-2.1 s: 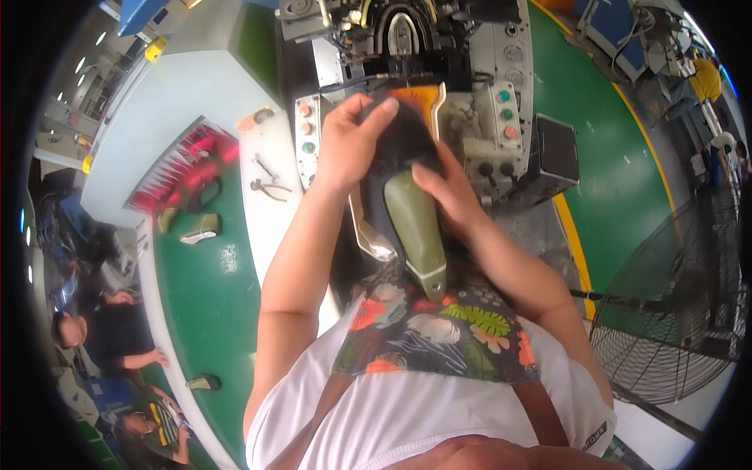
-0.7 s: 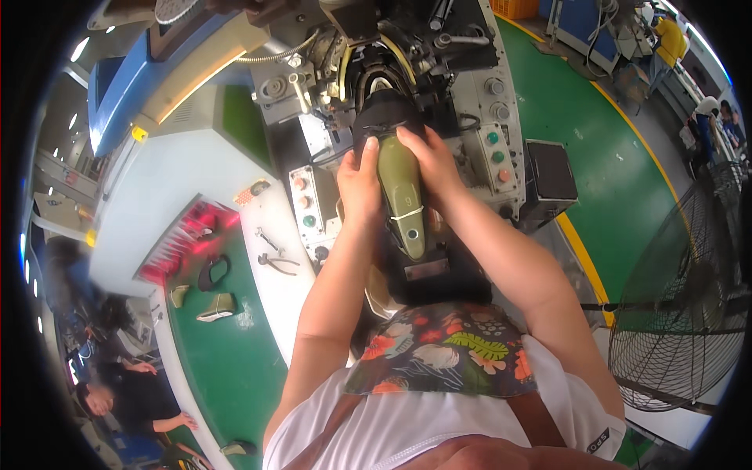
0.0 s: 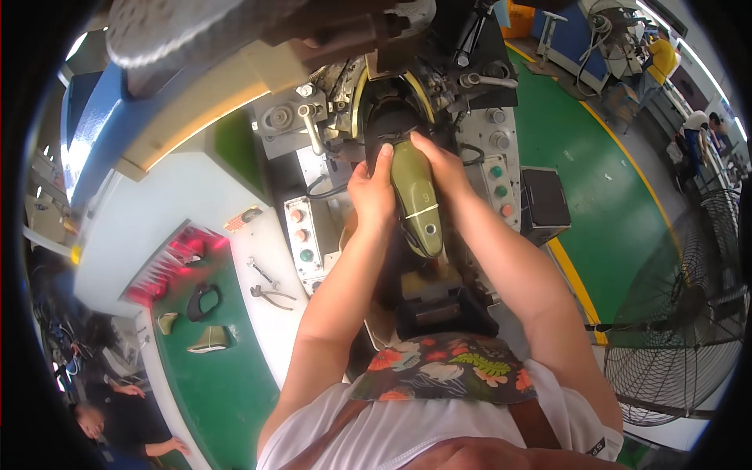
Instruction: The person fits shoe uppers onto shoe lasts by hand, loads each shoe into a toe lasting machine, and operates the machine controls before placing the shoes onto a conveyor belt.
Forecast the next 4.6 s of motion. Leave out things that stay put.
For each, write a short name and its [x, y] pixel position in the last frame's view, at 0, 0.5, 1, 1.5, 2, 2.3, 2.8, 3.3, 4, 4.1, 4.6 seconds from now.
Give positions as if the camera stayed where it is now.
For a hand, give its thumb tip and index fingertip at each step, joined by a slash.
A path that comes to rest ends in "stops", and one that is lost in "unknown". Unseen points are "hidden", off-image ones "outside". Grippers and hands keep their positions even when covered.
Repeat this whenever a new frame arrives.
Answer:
green shoe last with black upper: [409, 182] [407, 180] [401, 181] [397, 182] [399, 181] [396, 184] [394, 182] [385, 177] [379, 191] [382, 191] [388, 190]
left hand: [386, 147]/[374, 158] [378, 142]/[381, 151] [373, 155]/[383, 167] [363, 169]/[378, 172] [369, 170]/[383, 168] [364, 168]/[377, 172] [363, 168]/[377, 172] [359, 169]/[376, 167] [355, 178]/[373, 174] [360, 180]/[378, 178] [403, 304]/[401, 294]
right hand: [415, 133]/[406, 147] [410, 130]/[401, 145] [421, 149]/[414, 162] [428, 154]/[419, 161] [429, 158]/[422, 161] [429, 162]/[421, 164] [426, 158]/[418, 162] [420, 154]/[410, 162] [420, 163]/[414, 165] [429, 164]/[425, 165] [484, 211]/[505, 188]

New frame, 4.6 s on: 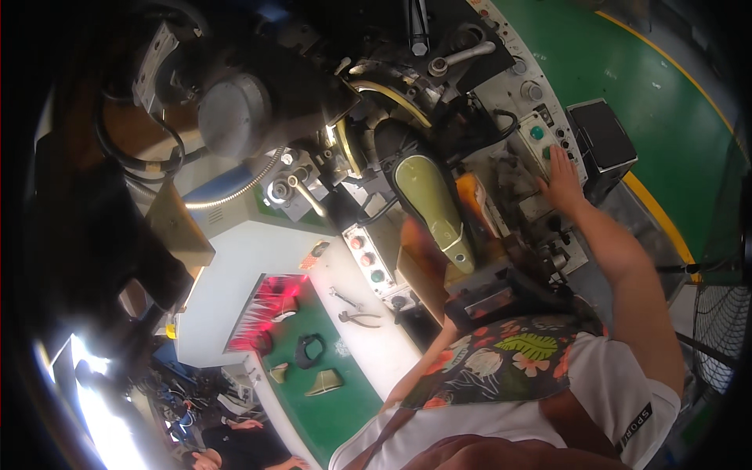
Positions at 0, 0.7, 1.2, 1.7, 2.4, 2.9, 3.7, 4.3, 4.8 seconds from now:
green shoe last with black upper: [427, 197] [427, 197] [431, 184] [427, 166] [427, 160] [428, 163] [427, 183] [432, 172] [434, 158]
left hand: [479, 301]/[476, 289] [439, 282]/[431, 281] [426, 265]/[400, 260] [422, 260]/[404, 256] [477, 209]/[400, 192] [477, 215]/[396, 201] [476, 217]/[388, 189] [482, 222]/[395, 192] [477, 209]/[397, 184]
right hand: [541, 176]/[556, 144] [540, 193]/[548, 173] [479, 266]/[482, 235] [475, 236]/[476, 208] [489, 225]/[489, 223] [492, 244]/[491, 243] [493, 276]/[498, 268] [484, 260]/[489, 255] [482, 243]/[488, 241]

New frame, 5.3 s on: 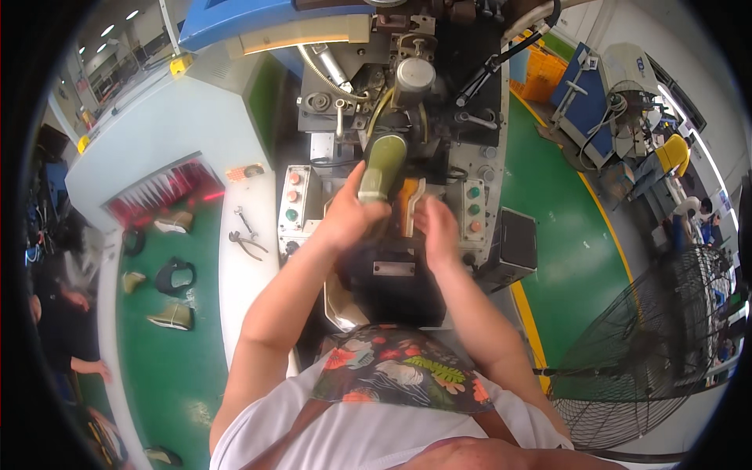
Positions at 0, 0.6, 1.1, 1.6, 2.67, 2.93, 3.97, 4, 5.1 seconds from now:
green shoe last with black upper: [383, 164] [380, 252] [388, 253] [333, 272] [223, 424] outside hidden hidden hidden
black shoe upper: [175, 276] [175, 276] [175, 276] [175, 276] [175, 276] [175, 276] [214, 264] [225, 265] [254, 290]
green shoe last: [172, 316] [172, 316] [172, 316] [172, 316] [172, 316] [172, 316] [172, 316] [172, 316] [205, 300]
left hand: [386, 210]/[364, 164] [382, 313]/[353, 254] [382, 314]/[355, 257] [306, 268]/[330, 259] [215, 437]/[230, 432] [227, 455]/[239, 457] [233, 304]/[222, 293] [240, 308]/[231, 296] [185, 309]/[195, 288]
right hand: [427, 201]/[418, 198] [415, 198]/[384, 192] [394, 212]/[387, 196] [354, 246]/[333, 254] [300, 331]/[296, 328] [292, 324]/[290, 323] [255, 306]/[245, 283] [258, 309]/[248, 287] [260, 344]/[252, 298]

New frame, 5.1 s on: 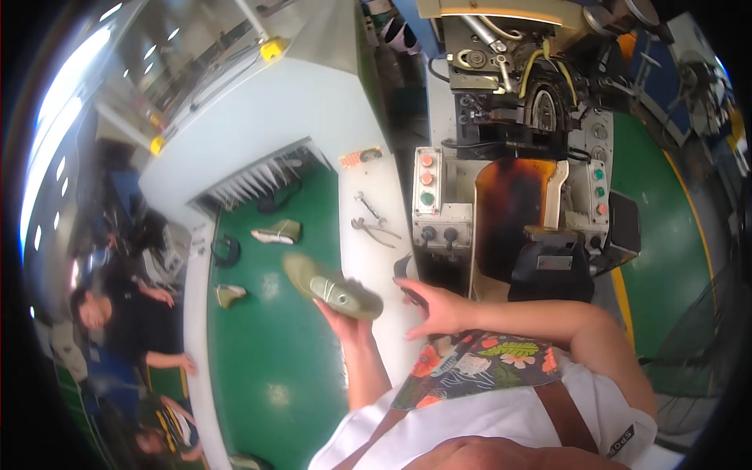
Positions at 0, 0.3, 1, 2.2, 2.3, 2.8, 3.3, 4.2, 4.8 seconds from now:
black shoe upper: [405, 276] hidden hidden [439, 256] [441, 254] [434, 258] [444, 270] [576, 230] [586, 238]
green shoe last: [333, 289] [413, 270] [483, 256] [479, 256] [482, 252] [452, 264] [449, 269] [599, 273] [599, 281]
left hand: [311, 300]/[324, 275] [406, 288]/[375, 218] [467, 224]/[450, 194] [386, 233]/[381, 212] [393, 228]/[389, 210] [370, 233]/[373, 233] [378, 242]/[382, 245] [561, 179]/[562, 170] [594, 189]/[587, 189]
right hand: [410, 335]/[400, 284] [445, 328]/[440, 267] [499, 307]/[493, 273] [507, 245]/[487, 250] [508, 243]/[488, 248] [503, 261]/[481, 253] [501, 263]/[481, 260] [584, 214]/[546, 205] [586, 213]/[561, 206]

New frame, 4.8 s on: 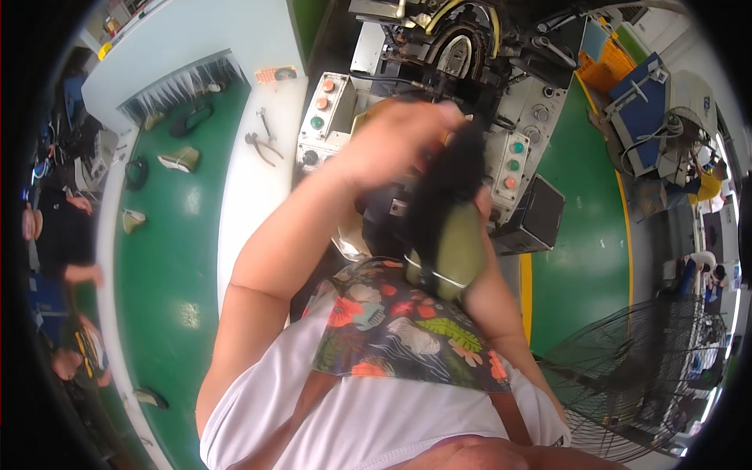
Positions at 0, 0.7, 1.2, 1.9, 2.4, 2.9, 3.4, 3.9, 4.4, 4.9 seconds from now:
black shoe upper: [444, 188] [412, 154] [426, 147] [433, 144] [434, 146] [437, 152] [443, 118] [451, 64] [458, 52] [461, 50]
green shoe last: [456, 247] [405, 226] [415, 225] [418, 222] [418, 221] [423, 225] [425, 186] [439, 120] [444, 104] [443, 103]
left hand: [461, 128]/[461, 133] [407, 98]/[413, 111] [408, 170]/[400, 151] [415, 170]/[407, 152] [417, 170]/[409, 152] [418, 177]/[412, 158] [402, 124]/[407, 135] [420, 64]/[421, 76] [428, 51]/[429, 62] [427, 48]/[429, 61]
right hand: [463, 165]/[439, 152] [424, 176]/[425, 153] [441, 175]/[442, 154] [446, 174]/[451, 156] [447, 174]/[452, 157] [450, 177]/[457, 165] [457, 132]/[456, 128] [473, 69]/[466, 77] [478, 58]/[466, 70] [478, 55]/[467, 71]

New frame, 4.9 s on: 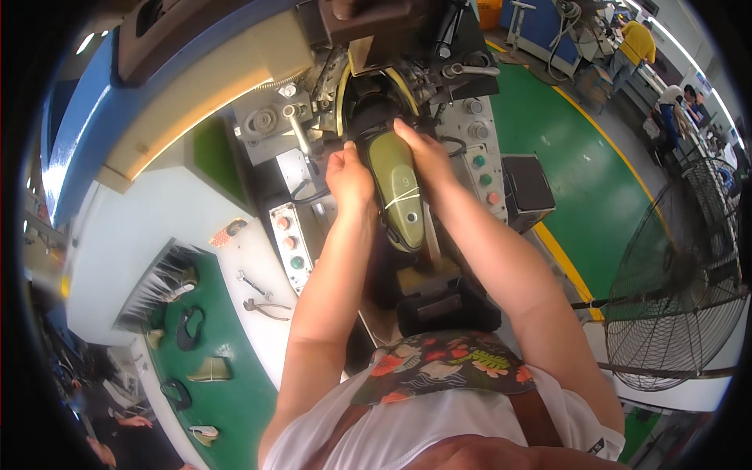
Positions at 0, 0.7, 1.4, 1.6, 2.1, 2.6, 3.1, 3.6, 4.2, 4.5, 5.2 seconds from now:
black shoe upper: [378, 122] [367, 128] [369, 132] [368, 132] [370, 130] [368, 132] [365, 132] [368, 129] [365, 138] stops
green shoe last: [397, 188] [381, 189] [393, 190] [387, 193] [386, 192] [385, 194] [381, 192] [382, 189] [381, 198] stops
left hand: [347, 141]/[357, 152] [346, 156]/[359, 155] [352, 168]/[367, 163] [351, 167]/[364, 164] [349, 166]/[361, 168] [351, 168]/[364, 168] [346, 168]/[360, 166] [349, 164]/[367, 160] [348, 174]/[367, 169] [326, 236]/[328, 238] [314, 242]/[279, 226]
right hand: [399, 122]/[397, 137] [404, 141]/[386, 151] [412, 151]/[400, 156] [411, 152]/[402, 162] [414, 150]/[403, 157] [412, 154]/[402, 158] [413, 152]/[402, 157] [410, 153]/[400, 160] [411, 157]/[400, 165] [433, 182]/[428, 183] [447, 202]/[444, 203]

